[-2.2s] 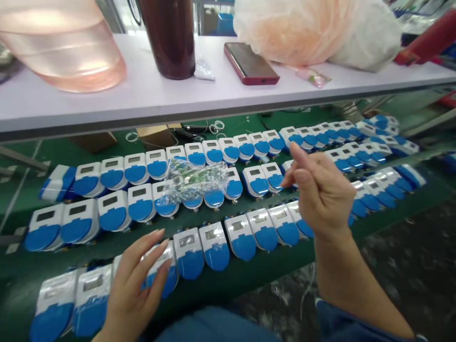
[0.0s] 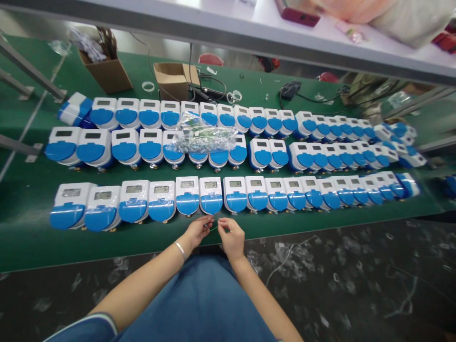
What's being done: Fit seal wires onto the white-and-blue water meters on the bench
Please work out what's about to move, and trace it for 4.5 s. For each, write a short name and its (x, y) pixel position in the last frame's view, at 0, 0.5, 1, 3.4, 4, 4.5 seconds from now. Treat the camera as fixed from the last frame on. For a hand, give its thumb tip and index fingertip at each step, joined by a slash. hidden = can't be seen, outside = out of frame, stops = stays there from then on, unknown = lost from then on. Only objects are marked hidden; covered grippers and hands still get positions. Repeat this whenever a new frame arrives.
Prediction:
thin green seal wire with clear seal: (214, 226) (214, 225) (213, 225) (209, 229) (210, 236) (208, 231)
left hand: (211, 219)/(212, 216) (211, 218)/(212, 216) (211, 217)/(212, 216) (206, 222)/(204, 222) (208, 230)/(204, 230) (203, 229)/(205, 229)

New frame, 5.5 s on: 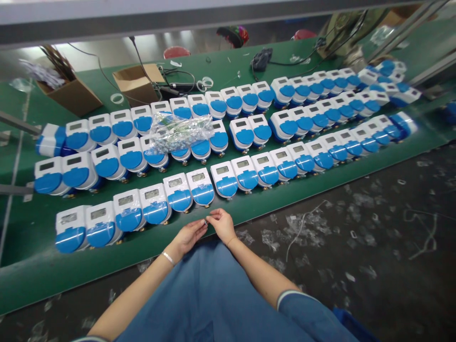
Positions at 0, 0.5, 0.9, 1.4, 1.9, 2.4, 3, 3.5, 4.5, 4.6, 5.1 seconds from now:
thin green seal wire with clear seal: (207, 219) (209, 221) (210, 220) (212, 219) (212, 219) (210, 217) (209, 213) (209, 212) (210, 208) stops
left hand: (203, 222)/(204, 221) (208, 221)/(207, 221) (210, 218)/(208, 221) (211, 219)/(210, 219) (212, 217)/(211, 218) (211, 215)/(210, 216) (210, 211)/(208, 213) (210, 209)/(208, 211) (209, 206)/(209, 208) (209, 210)/(208, 210) (185, 219)/(188, 218)
right hand: (208, 217)/(211, 215) (212, 214)/(213, 220) (214, 224)/(214, 227) (213, 220)/(215, 225) (216, 217)/(215, 226) (212, 215)/(212, 222) (212, 213)/(213, 218) (210, 211)/(211, 216) (213, 204)/(213, 212) (215, 190)/(213, 195) (203, 145)/(201, 145)

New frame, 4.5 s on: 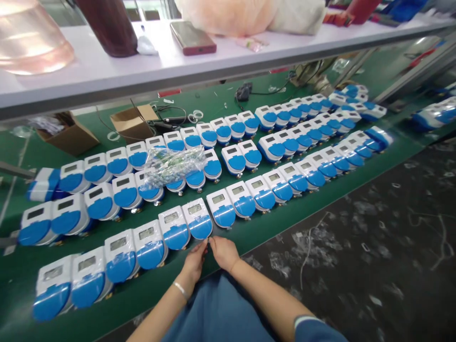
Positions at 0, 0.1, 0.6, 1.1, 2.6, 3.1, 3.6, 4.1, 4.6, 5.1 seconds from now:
thin green seal wire with clear seal: hidden hidden hidden hidden (190, 271) (197, 271) (183, 254) (181, 255) (181, 253) (180, 257)
left hand: (207, 241)/(207, 242) (207, 245)/(206, 244) (182, 261)/(185, 257) (177, 258)/(181, 255) (192, 254)/(197, 259) (185, 283)/(189, 290) (181, 256)/(181, 252) (181, 254)/(181, 251) (183, 251)/(181, 248) (182, 257)/(182, 263)
right hand: (211, 238)/(211, 246) (211, 223)/(210, 229) (196, 177)/(194, 177) (197, 170)/(194, 168) (191, 273)/(188, 267) (205, 252)/(202, 250) (185, 254)/(185, 255) (183, 258)/(181, 261) (183, 252)/(182, 254) (180, 253)/(182, 253)

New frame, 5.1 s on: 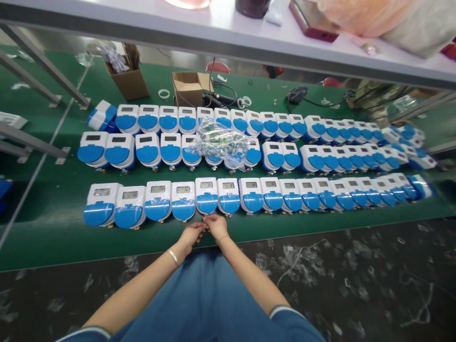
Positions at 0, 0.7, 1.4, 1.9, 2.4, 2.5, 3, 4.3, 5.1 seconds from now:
thin green seal wire with clear seal: (204, 221) (207, 228) stops
left hand: (208, 222)/(205, 226) (202, 233)/(201, 224) (206, 235)/(202, 224) (207, 235)/(202, 224) (206, 234)/(202, 224) (206, 234)/(202, 223) (200, 229)/(199, 225) (201, 230)/(202, 228) (205, 229)/(203, 231)
right hand: (205, 218)/(205, 219) (216, 224)/(218, 224) (212, 221)/(214, 223) (211, 222)/(213, 223) (212, 222)/(214, 223) (211, 223)/(213, 224) (211, 221)/(213, 222) (211, 219)/(211, 223) (210, 227)/(210, 236)

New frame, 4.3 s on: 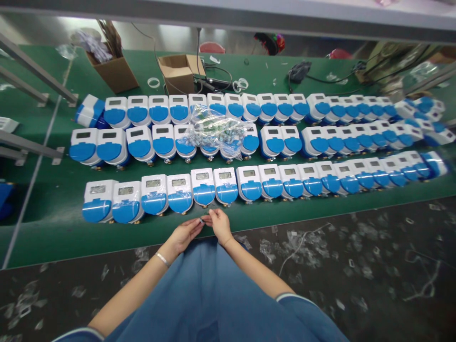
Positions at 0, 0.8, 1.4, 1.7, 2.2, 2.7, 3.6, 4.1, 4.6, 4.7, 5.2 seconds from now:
thin green seal wire with clear seal: (203, 220) (204, 221) (207, 222) (206, 221) (206, 219) (206, 217) (206, 211) stops
left hand: (199, 221)/(200, 220) (203, 220)/(201, 222) (206, 219)/(205, 221) (208, 218)/(206, 221) (209, 217)/(205, 220) (208, 215)/(205, 219) (208, 209)/(205, 214) (207, 208)/(204, 213) (206, 206)/(204, 212) (206, 206)/(204, 211) (203, 215)/(200, 214)
right hand: (209, 210)/(209, 214) (207, 218)/(209, 227) (209, 219)/(208, 226) (208, 219)/(207, 224) (209, 222)/(209, 224) (208, 220)/(209, 224) (208, 214)/(208, 215) (211, 209)/(209, 215) (208, 213)/(208, 212) (209, 211)/(208, 212) (238, 159)/(236, 159)

